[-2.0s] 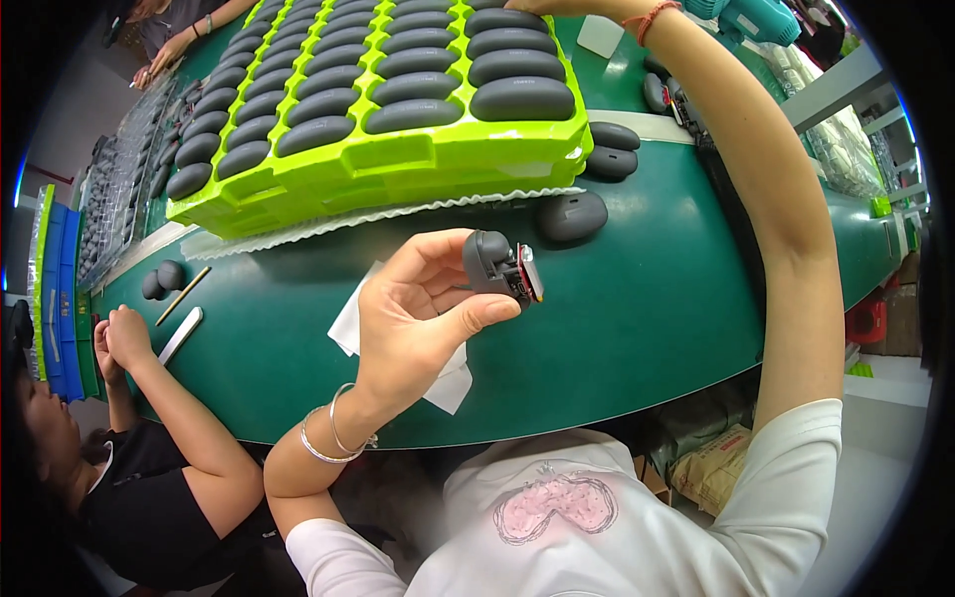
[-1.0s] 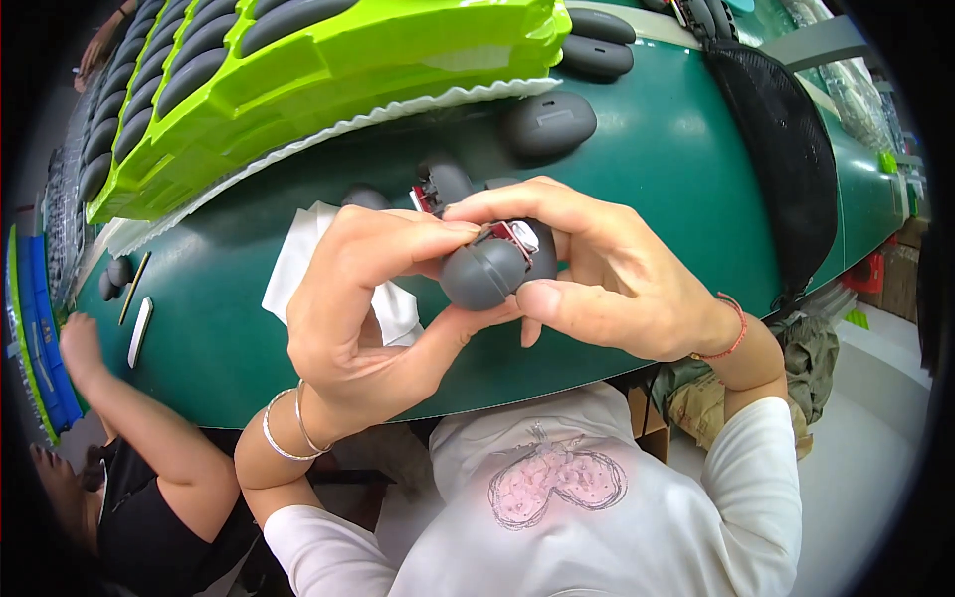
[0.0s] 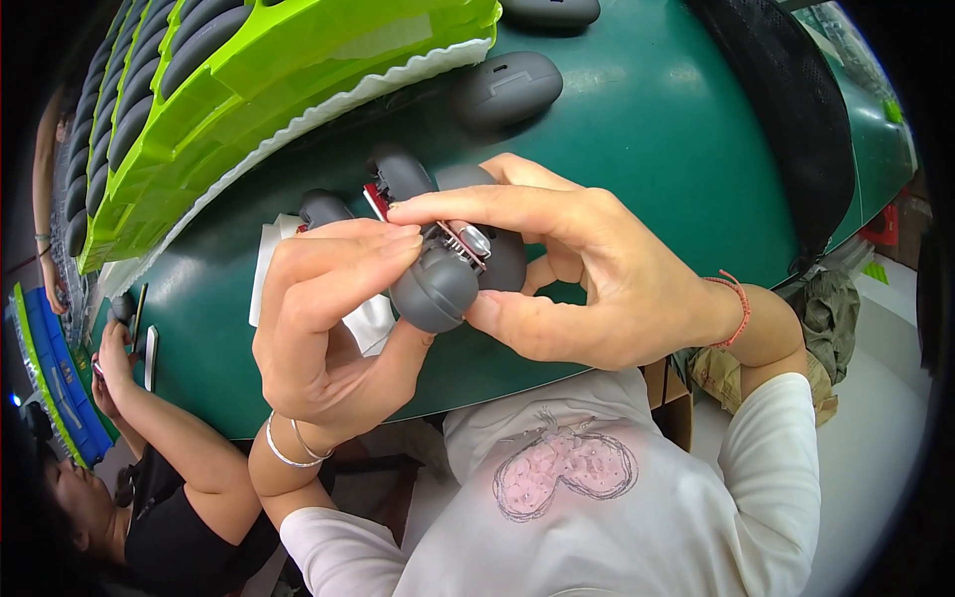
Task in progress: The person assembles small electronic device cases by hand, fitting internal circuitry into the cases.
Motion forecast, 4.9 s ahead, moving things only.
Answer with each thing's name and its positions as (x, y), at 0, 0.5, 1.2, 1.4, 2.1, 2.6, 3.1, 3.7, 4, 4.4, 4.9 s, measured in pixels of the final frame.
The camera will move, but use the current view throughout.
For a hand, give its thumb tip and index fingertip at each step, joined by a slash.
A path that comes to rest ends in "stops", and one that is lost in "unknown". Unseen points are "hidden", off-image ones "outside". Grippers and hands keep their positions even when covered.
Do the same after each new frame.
gray lidded case insert with circuit board: (440, 281) (441, 265) (450, 272) (459, 276) (453, 282) (380, 222) (380, 231) (425, 228) (436, 232) (455, 194) (472, 202)
gray oval outer case shell: (504, 260) (513, 255) (517, 258) (522, 261) (516, 266) (486, 240) (474, 228) (480, 227) (488, 231) (497, 208) (499, 246)
left hand: (441, 289)/(407, 251) (459, 294)/(414, 234) (465, 297)/(420, 241) (456, 299)/(424, 248) (457, 300)/(423, 249) (417, 280)/(348, 181) (367, 273)/(354, 170) (458, 282)/(416, 200) (470, 286)/(435, 206) (490, 279)/(421, 154) (484, 283)/(433, 184)
right hand: (501, 309)/(415, 212) (495, 304)/(419, 217) (489, 307)/(425, 237) (495, 306)/(428, 242) (489, 315)/(409, 235) (517, 270)/(418, 167) (510, 295)/(441, 109) (497, 284)/(443, 146) (505, 284)/(444, 160) (490, 272)/(461, 122) (509, 290)/(470, 150)

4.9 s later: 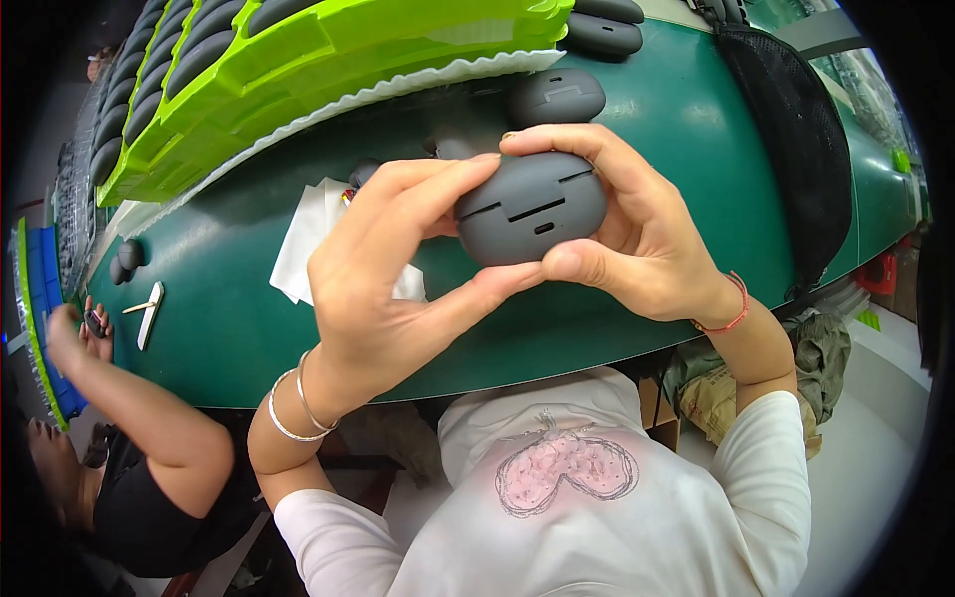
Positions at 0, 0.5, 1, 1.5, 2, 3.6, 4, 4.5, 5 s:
gray lidded case insert with circuit board: (522, 184) (546, 249) (548, 228) (504, 234) (504, 203) (528, 235) (521, 191) (520, 238) (536, 200)
gray oval outer case shell: (540, 225) (555, 294) (567, 274) (520, 253) (542, 224) (533, 270) (550, 239) (536, 282) (563, 254)
left hand: (517, 262)/(493, 161) (533, 320)/(513, 217) (541, 300)/(527, 201) (518, 268)/(494, 200) (504, 255)/(473, 164) (467, 249)/(477, 210) (481, 223)/(483, 227) (531, 286)/(513, 206) (401, 198)/(482, 185)
right hand: (548, 262)/(524, 141) (537, 359)/(541, 209) (565, 327)/(542, 191) (532, 281)/(499, 211) (551, 225)/(523, 185) (555, 226)/(512, 184) (538, 273)/(517, 214) (525, 308)/(515, 233) (561, 272)/(539, 239)

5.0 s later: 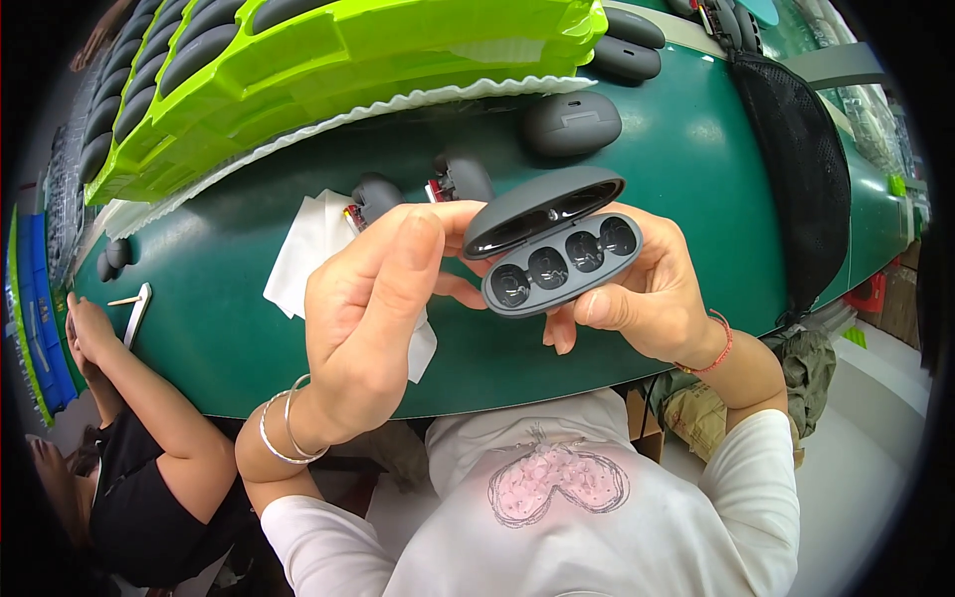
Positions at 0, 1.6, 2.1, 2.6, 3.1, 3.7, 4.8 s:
gray lidded case insert with circuit board: (552, 236) (552, 231) (558, 224) hidden outside outside hidden
gray oval outer case shell: (575, 291) (557, 267) (562, 249) hidden outside outside hidden
gray lidded case insert with circuit board: (460, 179) (460, 179) (460, 179) (460, 179) (460, 179) (475, 202) (519, 252)
left hand: (417, 234)/(495, 215) (433, 237)/(492, 211) (514, 279)/(498, 183) (485, 251)/(501, 182) (386, 174)/(395, 129) (470, 240)/(493, 179) (469, 247)/(485, 196)
right hand: (572, 310)/(551, 274) (567, 288)/(534, 241) (563, 286)/(548, 211) unknown

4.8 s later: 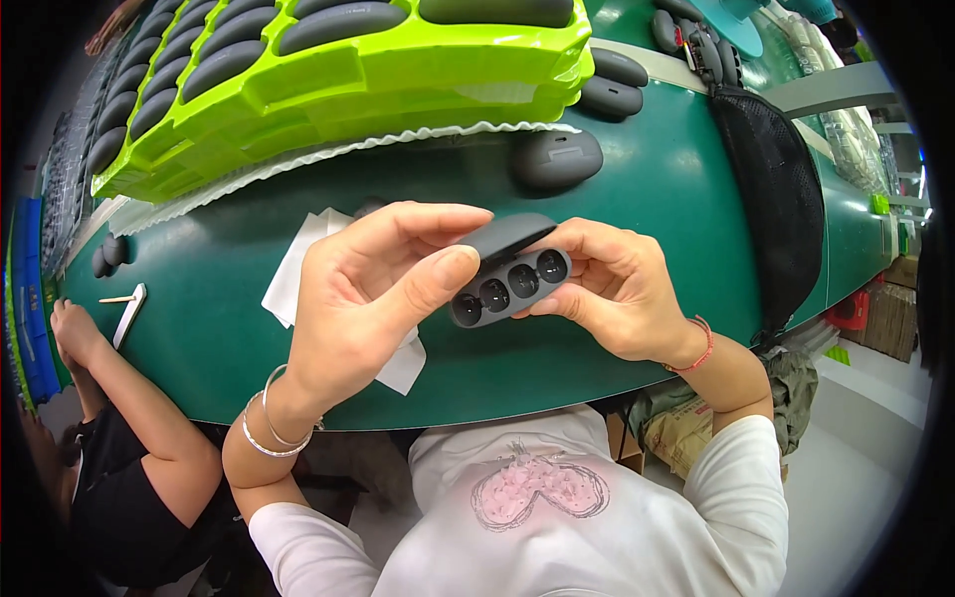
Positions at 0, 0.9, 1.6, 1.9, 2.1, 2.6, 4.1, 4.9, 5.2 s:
gray lidded case insert with circuit board: (507, 272) (512, 302) (510, 275) (522, 272) (526, 276) (530, 250) (509, 282) (498, 264) (497, 263)
left hand: (465, 265)/(480, 220) (459, 279)/(488, 245) (444, 252)/(482, 224) (446, 253)/(486, 227) (463, 270)/(500, 237) (488, 291)/(497, 232) (488, 282)/(484, 223) (501, 319)/(460, 196) (502, 318)/(462, 199)
right hand: (541, 297)/(517, 261) (539, 326)/(515, 277) (552, 309)/(530, 271) (560, 307)/(553, 275) (553, 300)/(555, 277) (548, 283)/(557, 230) (535, 300)/(543, 271) (544, 298)/(536, 284) (535, 293)/(537, 264)

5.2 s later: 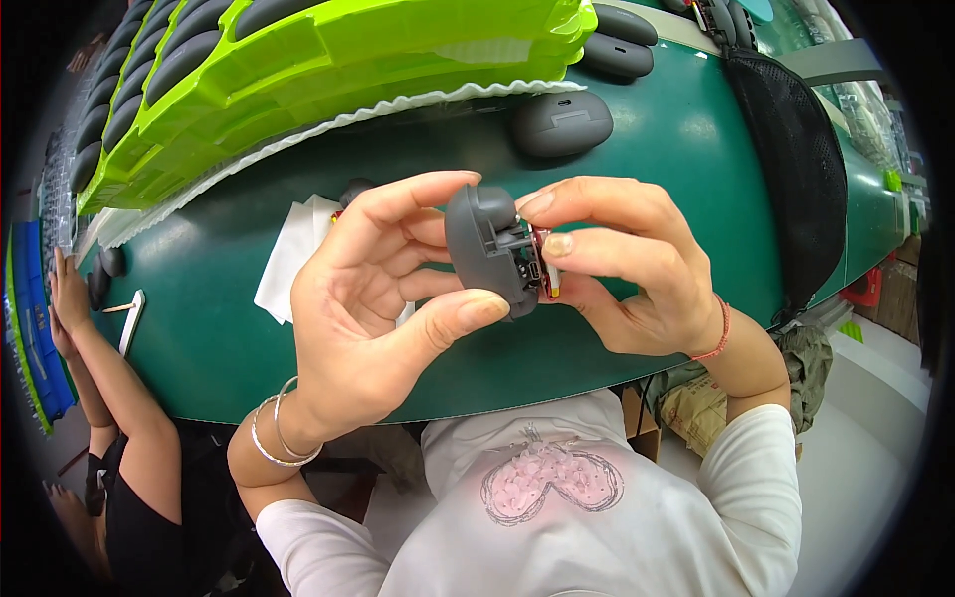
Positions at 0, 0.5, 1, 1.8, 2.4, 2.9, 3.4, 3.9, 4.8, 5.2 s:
gray lidded case insert with circuit board: (497, 251) (496, 251) (510, 264) (507, 247) (506, 236) (526, 249) (540, 250) (461, 206) (494, 244) (497, 252)
gray oval outer case shell: hidden hidden hidden hidden hidden hidden (724, 22) (575, 186) (551, 241) (548, 251)
left hand: (505, 316)/(454, 178) (502, 325)/(473, 202) (509, 316)/(499, 222) (460, 251)/(468, 195) (505, 281)/(487, 202) (536, 298)/(518, 226) (541, 293)/(527, 215) (452, 233)/(443, 167) (498, 274)/(483, 210) (508, 289)/(493, 222)
right hand: (543, 281)/(543, 252) (538, 284)/(549, 246) (542, 281)/(566, 244) (542, 304)/(537, 218) unknown

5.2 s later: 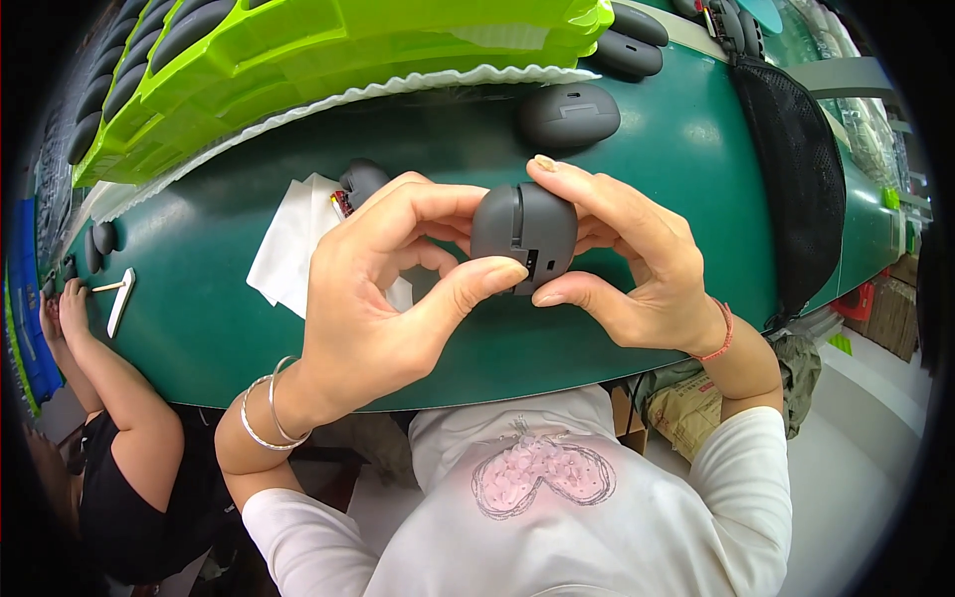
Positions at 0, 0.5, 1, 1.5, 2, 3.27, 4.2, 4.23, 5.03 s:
gray lidded case insert with circuit board: (498, 237) (502, 249) (513, 248) (545, 226) (542, 236) (533, 264) (546, 232) (542, 232) (539, 214)
gray oval outer case shell: (549, 239) (548, 252) (553, 259) (568, 255) (548, 282) (550, 281) (550, 269) (547, 269) (536, 263)
left hand: (508, 275)/(495, 206) (508, 278)/(499, 219) (512, 274)/(503, 221) (535, 313)/(545, 195) (537, 321)/(525, 202) (527, 307)/(517, 246) (500, 267)/(510, 221) (502, 273)/(510, 220) (487, 229)/(504, 214)
right hand: (542, 306)/(538, 170) (535, 313)/(532, 182) (535, 310)/(520, 179) (546, 304)/(548, 169) (552, 340)/(554, 186) (561, 284)/(542, 227) (586, 236)/(540, 198) (582, 233)/(536, 201) (577, 232)/(532, 197)

